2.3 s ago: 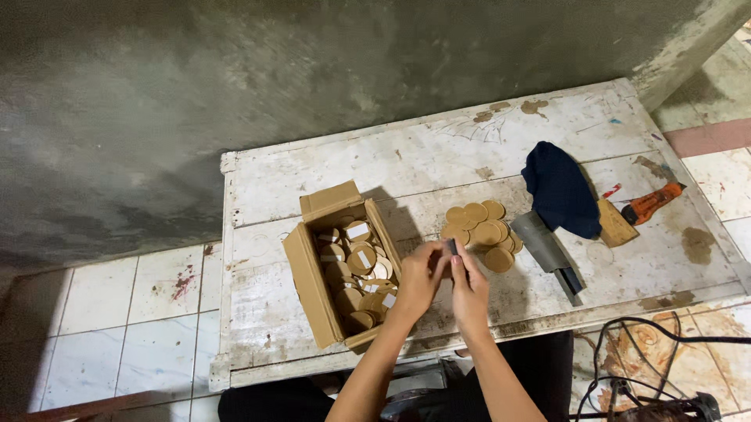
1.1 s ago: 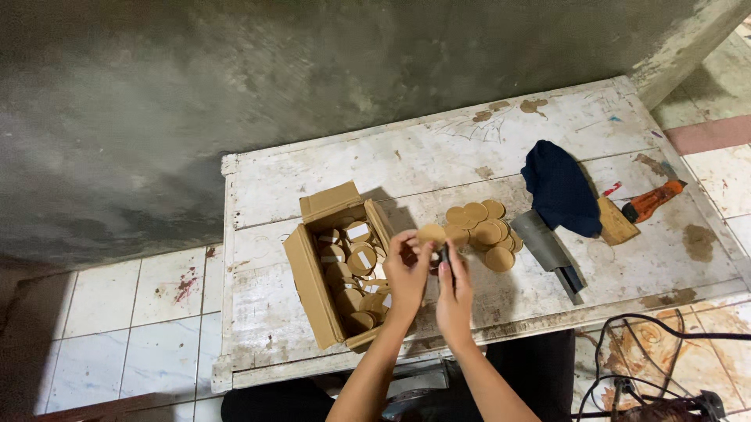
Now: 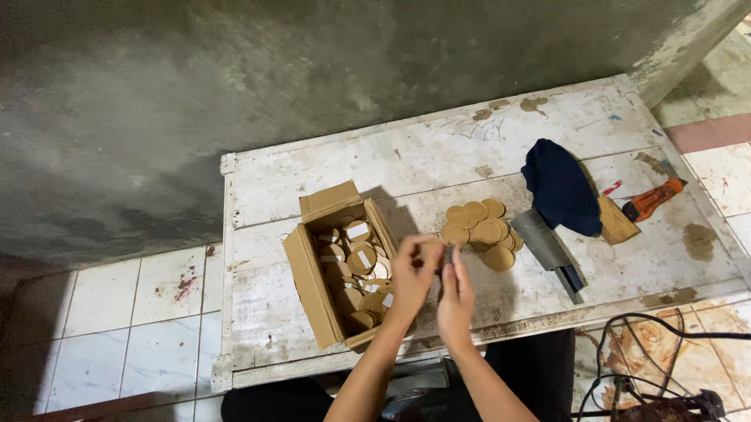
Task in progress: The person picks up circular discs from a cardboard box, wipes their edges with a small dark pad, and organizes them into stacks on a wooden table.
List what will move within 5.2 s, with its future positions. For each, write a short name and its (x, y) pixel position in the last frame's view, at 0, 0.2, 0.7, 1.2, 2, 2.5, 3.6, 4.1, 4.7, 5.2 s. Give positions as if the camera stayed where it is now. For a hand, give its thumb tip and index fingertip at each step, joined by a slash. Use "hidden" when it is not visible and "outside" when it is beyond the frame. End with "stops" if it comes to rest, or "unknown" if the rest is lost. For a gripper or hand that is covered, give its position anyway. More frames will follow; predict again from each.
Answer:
small dark sanding pad: (448, 256) (459, 249) (455, 249) (456, 252) (452, 259) (445, 255) (453, 255) (452, 252) (449, 252) (463, 252)
tan circular disc: (433, 252) (449, 267) (445, 268) (447, 272) (438, 248) (432, 251) (441, 251) (439, 259) (438, 266) (447, 255)
left hand: (439, 249)/(434, 239) (457, 261)/(456, 251) (455, 259)/(454, 252) (458, 260)/(450, 254) (430, 247)/(427, 241) (435, 245)/(427, 239) (452, 265)/(443, 241) (449, 260)/(437, 249) (438, 251)/(432, 248) (445, 256)/(437, 245)
right hand: (445, 268)/(451, 243) (463, 260)/(466, 234) (459, 261)/(461, 234) (455, 261)/(455, 241) (442, 268)/(458, 244) (444, 264)/(453, 237) (465, 263)/(458, 238) (458, 262)/(459, 236) (446, 257)/(448, 248) (468, 251)/(470, 250)

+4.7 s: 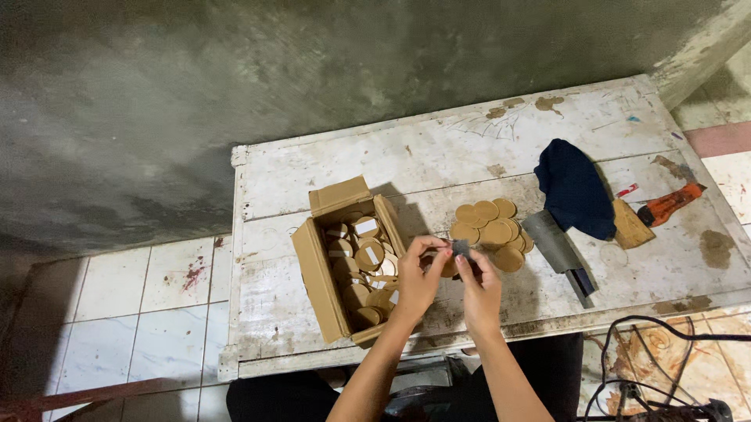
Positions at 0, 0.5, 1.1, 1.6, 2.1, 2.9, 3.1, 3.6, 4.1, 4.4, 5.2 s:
small dark sanding pad: (460, 250) (475, 250) (474, 258) (481, 256) (477, 264) (478, 261) (481, 257) (487, 257) (481, 258) (522, 255) (519, 254)
tan circular disc: (448, 264) (458, 253) (446, 245) (443, 244) (441, 252) (454, 268) (455, 272) (449, 270) (452, 251) (457, 238) (467, 246)
left hand: (449, 248)/(442, 245) (456, 254)/(448, 242) (443, 244)/(434, 238) (439, 244)/(433, 231) (437, 251)/(440, 237) (451, 264)/(453, 251) (452, 270)/(452, 258) (447, 268)/(454, 257) (442, 251)/(443, 237) (450, 234)/(456, 231) (380, 226)/(382, 216)
right hand: (457, 255)/(459, 245) (480, 250)/(482, 249) (488, 249)/(486, 248) (483, 248)/(489, 235) (466, 261)/(477, 252) (461, 259)/(471, 250) (469, 257)/(473, 250) (475, 254)/(482, 252) (443, 264)/(465, 249) (528, 248)/(533, 253) (522, 248)/(512, 243)

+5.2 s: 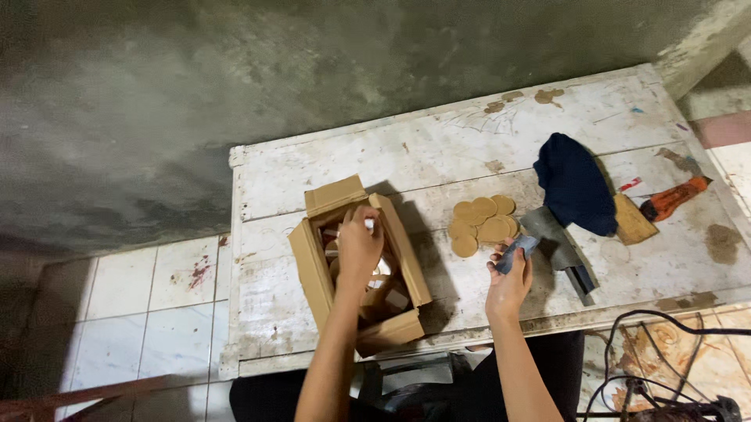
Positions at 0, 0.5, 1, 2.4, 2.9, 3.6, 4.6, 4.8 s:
small dark sanding pad: (516, 253) (499, 253) (459, 270) (455, 256) (449, 262) (468, 261) (456, 245) (443, 250)
tan circular disc: (361, 250) (359, 247) (449, 249) (439, 249) (440, 242) (442, 244) (454, 260) (434, 257)
left hand: (375, 227)/(376, 216) (362, 241)/(367, 241) (447, 251)/(440, 249) (440, 250)/(438, 241) (431, 248)/(430, 236) (437, 254)/(426, 226) (443, 252)/(445, 242) (427, 246)/(422, 236)
right hand: (519, 247)/(509, 242) (502, 248)/(492, 242) (460, 247)/(463, 243) (459, 257)/(463, 244) (452, 260)/(453, 254) (461, 259)/(466, 243) (468, 267)/(464, 240) (454, 270)/(449, 242)

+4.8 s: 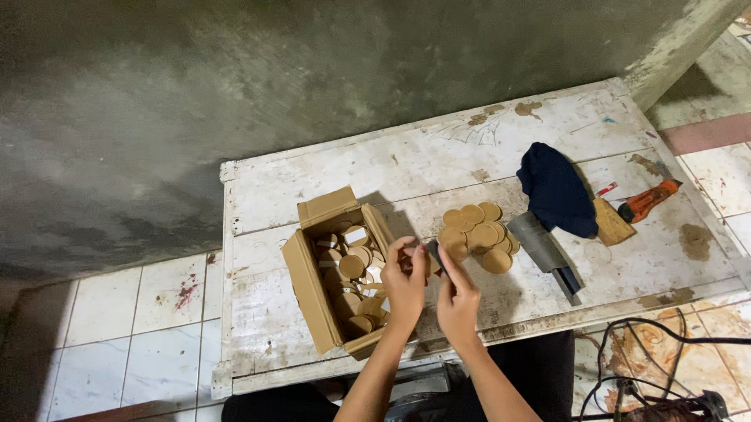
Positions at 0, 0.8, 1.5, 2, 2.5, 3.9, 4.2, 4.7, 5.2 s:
small dark sanding pad: (435, 253) (456, 260) (449, 255) (447, 262) (438, 251) (438, 256) (446, 248) (419, 260) (433, 254)
tan circular disc: (427, 260) (439, 249) (437, 261) (431, 256) (435, 263) (424, 248) (445, 264) (407, 257) (425, 260)
left hand: (420, 249)/(415, 241) (432, 257)/(427, 244) (439, 254)/(429, 246) (424, 253)/(424, 243) (434, 256)/(431, 248) (412, 250)/(400, 234) (434, 256)/(435, 248) (404, 248)/(387, 244) (424, 255)/(427, 237)
right hand: (447, 273)/(441, 245) (454, 269)/(456, 245) (453, 271)/(451, 249) (449, 273)/(446, 247) (453, 272)/(444, 247) (444, 273)/(439, 244) (459, 271)/(451, 237) (435, 277)/(422, 246) (444, 277)/(437, 244)

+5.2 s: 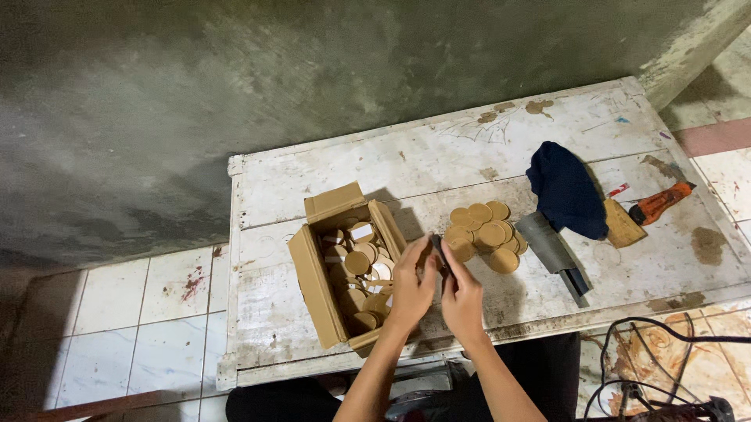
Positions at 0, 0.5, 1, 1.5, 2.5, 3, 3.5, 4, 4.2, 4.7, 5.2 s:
small dark sanding pad: (440, 252) (443, 250) (431, 266) (474, 256) (457, 251) (448, 247) (446, 250) (441, 253) (445, 253) (462, 258) (454, 251)
tan circular disc: (432, 258) (436, 256) (443, 281) (470, 257) stops
tan circular disc: hidden hidden hidden hidden (432, 250) (447, 261) (439, 261) (430, 255) (442, 266) (443, 249) (449, 263)
left hand: (431, 253)/(434, 235) (430, 254)/(431, 239) (435, 274)/(424, 237) (408, 251)/(404, 245) (424, 248)/(423, 238) (441, 252)/(437, 245) (432, 251)/(434, 243) (423, 249)/(422, 240) (438, 255)/(438, 248) (437, 255)/(433, 240) (440, 262)/(445, 246)
right hand: (450, 276)/(444, 242) (452, 273)/(446, 241) (464, 282)/(433, 259) (473, 265)/(468, 241) (463, 267)/(464, 240) (464, 272)/(454, 245) (465, 273)/(447, 245) (463, 273)/(443, 247) (464, 273)/(447, 247) (456, 270)/(462, 246) (462, 266)/(460, 244)

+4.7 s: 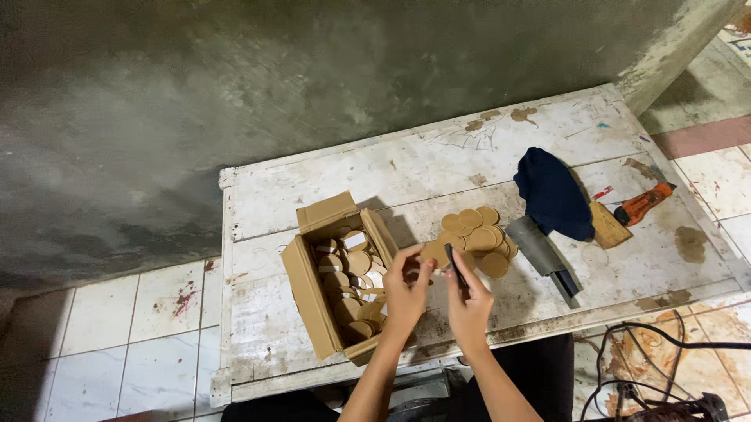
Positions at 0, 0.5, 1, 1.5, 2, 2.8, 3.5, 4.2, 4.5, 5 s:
small dark sanding pad: (454, 263) (446, 256) (445, 260) (448, 259) (438, 264) (451, 262) (434, 263) (442, 266) (441, 261) (457, 262)
tan circular disc: (435, 254) (441, 269) (436, 268) (437, 256) (427, 265) (438, 262) (425, 263) (429, 261) (432, 269) (443, 264)
left hand: (430, 260)/(426, 246) (432, 268)/(437, 252) (428, 259)/(419, 250) (430, 267)/(427, 252) (419, 258)/(421, 252) (431, 267)/(429, 245) (417, 258)/(420, 251) (423, 260)/(419, 251) (426, 265)/(428, 254) (445, 271)/(432, 248)
right hand: (449, 275)/(454, 251) (454, 270)/(452, 250) (451, 271)/(450, 253) (446, 276)/(456, 255) (440, 277)/(442, 260) (449, 275)/(456, 258) (439, 275)/(440, 259) (441, 276)/(445, 260) (444, 272)/(445, 256) (457, 273)/(462, 258)

